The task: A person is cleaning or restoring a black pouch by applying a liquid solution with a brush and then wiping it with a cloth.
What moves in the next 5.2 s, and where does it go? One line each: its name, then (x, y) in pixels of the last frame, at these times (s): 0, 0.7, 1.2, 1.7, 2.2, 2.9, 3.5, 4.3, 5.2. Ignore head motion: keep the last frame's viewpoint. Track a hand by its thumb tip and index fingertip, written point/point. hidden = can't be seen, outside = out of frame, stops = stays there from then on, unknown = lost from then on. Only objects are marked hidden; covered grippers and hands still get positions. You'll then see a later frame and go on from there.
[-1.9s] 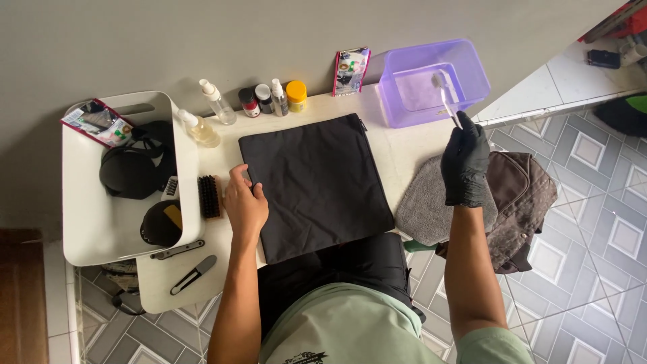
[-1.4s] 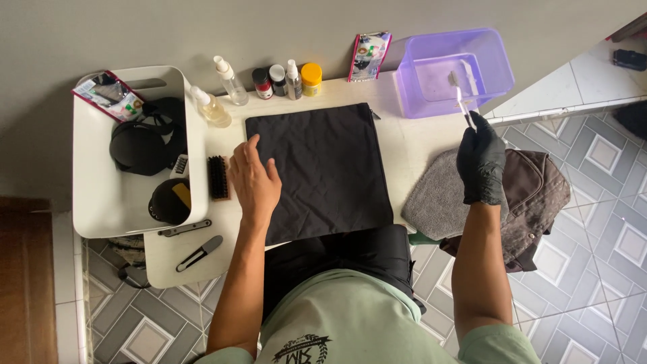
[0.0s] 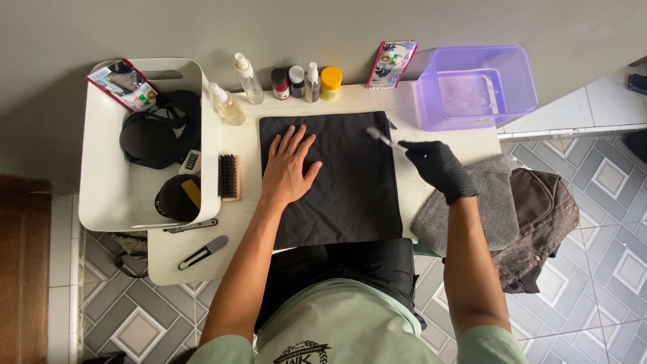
white toothbrush: (389, 143) (378, 142) (389, 128) (472, 95) (479, 94) (380, 138) (378, 135) (383, 135) (388, 159)
right hand: (407, 155)/(401, 145) (395, 155)/(390, 144) (402, 145)/(395, 134) (484, 98)/(479, 93) (494, 102)/(488, 97) (393, 153)/(387, 141) (391, 150)/(387, 136) (400, 149)/(395, 136) (403, 162)/(399, 153)

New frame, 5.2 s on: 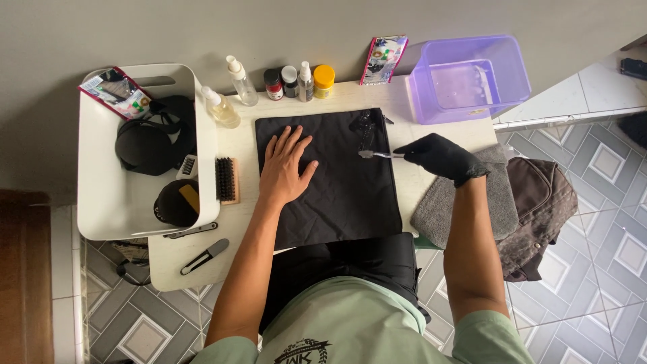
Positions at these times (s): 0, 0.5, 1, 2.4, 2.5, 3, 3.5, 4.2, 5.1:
white toothbrush: (384, 155) (375, 157) (376, 147) (399, 141) (400, 152) (395, 127) (396, 121) (389, 122) (399, 140)
right hand: (400, 156)/(396, 148) (393, 159)/(388, 151) (397, 155)/(390, 147) (419, 150)/(413, 141) (424, 159)/(418, 149) (415, 136)/(411, 126) (415, 131)/(410, 121) (408, 136)/(402, 126) (419, 146)/(413, 138)

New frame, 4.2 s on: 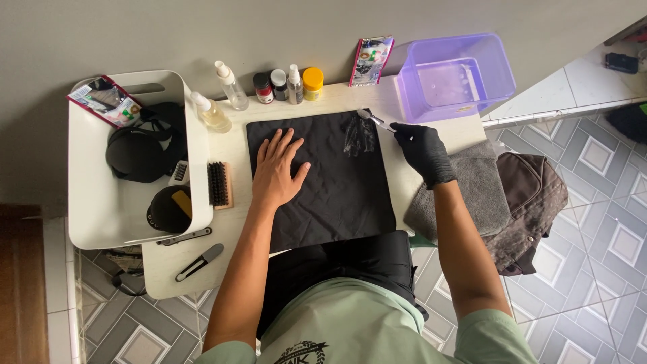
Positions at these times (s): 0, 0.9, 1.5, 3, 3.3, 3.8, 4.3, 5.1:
white toothbrush: (379, 122) (389, 139) (388, 144) (447, 88) (463, 89) (391, 177) (392, 174) (393, 155)
right hand: (398, 135)/(392, 126) (410, 144)/(404, 137) (405, 147)/(406, 140) (470, 85)/(462, 96) (484, 90)/(477, 90) (412, 171)/(407, 165) (408, 172)/(403, 168) (409, 156)/(408, 149)

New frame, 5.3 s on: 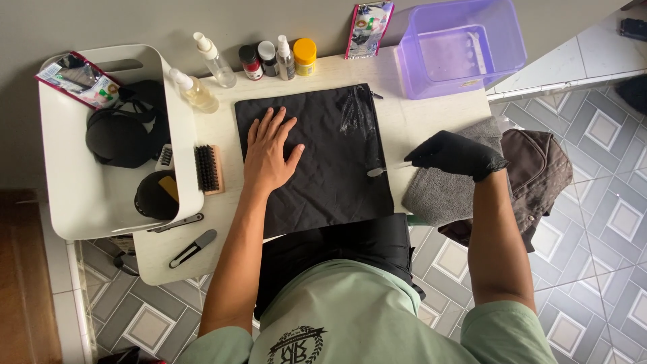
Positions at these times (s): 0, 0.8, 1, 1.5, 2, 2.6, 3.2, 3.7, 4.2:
white toothbrush: (392, 168) (397, 186) (397, 163) (402, 194) (405, 202) (398, 204) (396, 205) (403, 196) (400, 202)
right hand: (410, 164)/(404, 155) (410, 181)/(410, 178) (416, 166)/(415, 158) (422, 188)/(418, 183) (422, 198)/(417, 194) (410, 198)/(409, 195) (410, 199)/(402, 194) (422, 192)/(419, 187) (418, 198)/(413, 194)

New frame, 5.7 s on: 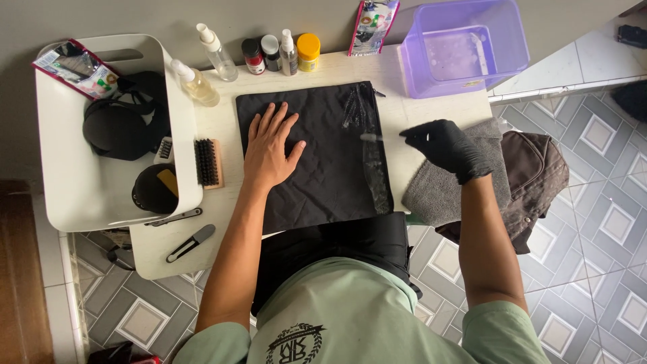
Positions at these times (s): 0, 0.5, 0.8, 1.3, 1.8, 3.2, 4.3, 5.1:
white toothbrush: (386, 138) (383, 145) (389, 123) (455, 71) (436, 73) (384, 157) (386, 191) (389, 207)
right hand: (405, 141)/(402, 135) (397, 141)/(397, 138) (411, 127)/(407, 120) (476, 66)/(470, 68) (462, 78)/(459, 74) (399, 152)/(395, 147) (402, 182)/(397, 179) (408, 202)/(402, 196)

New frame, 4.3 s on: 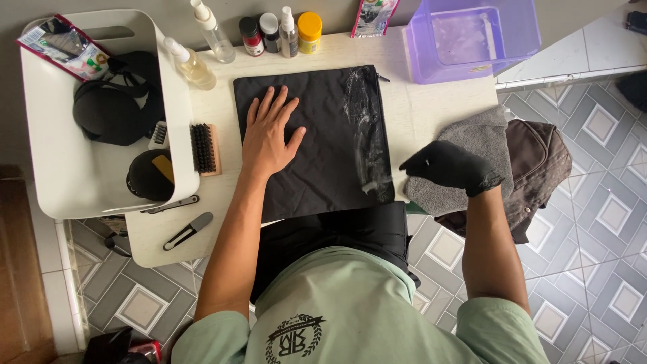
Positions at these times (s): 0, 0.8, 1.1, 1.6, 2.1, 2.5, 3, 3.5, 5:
white toothbrush: (387, 179) (390, 196) (387, 198) (386, 197) (385, 156) (387, 146) (376, 81) (370, 83) (451, 80)
right hand: (404, 171)/(398, 168) (410, 191)/(403, 185) (406, 192)/(398, 185) (408, 193)/(399, 188) (410, 161)/(403, 152) (409, 143)/(405, 137) (394, 93)/(392, 85) (391, 95)/(388, 90) (435, 111)/(445, 99)

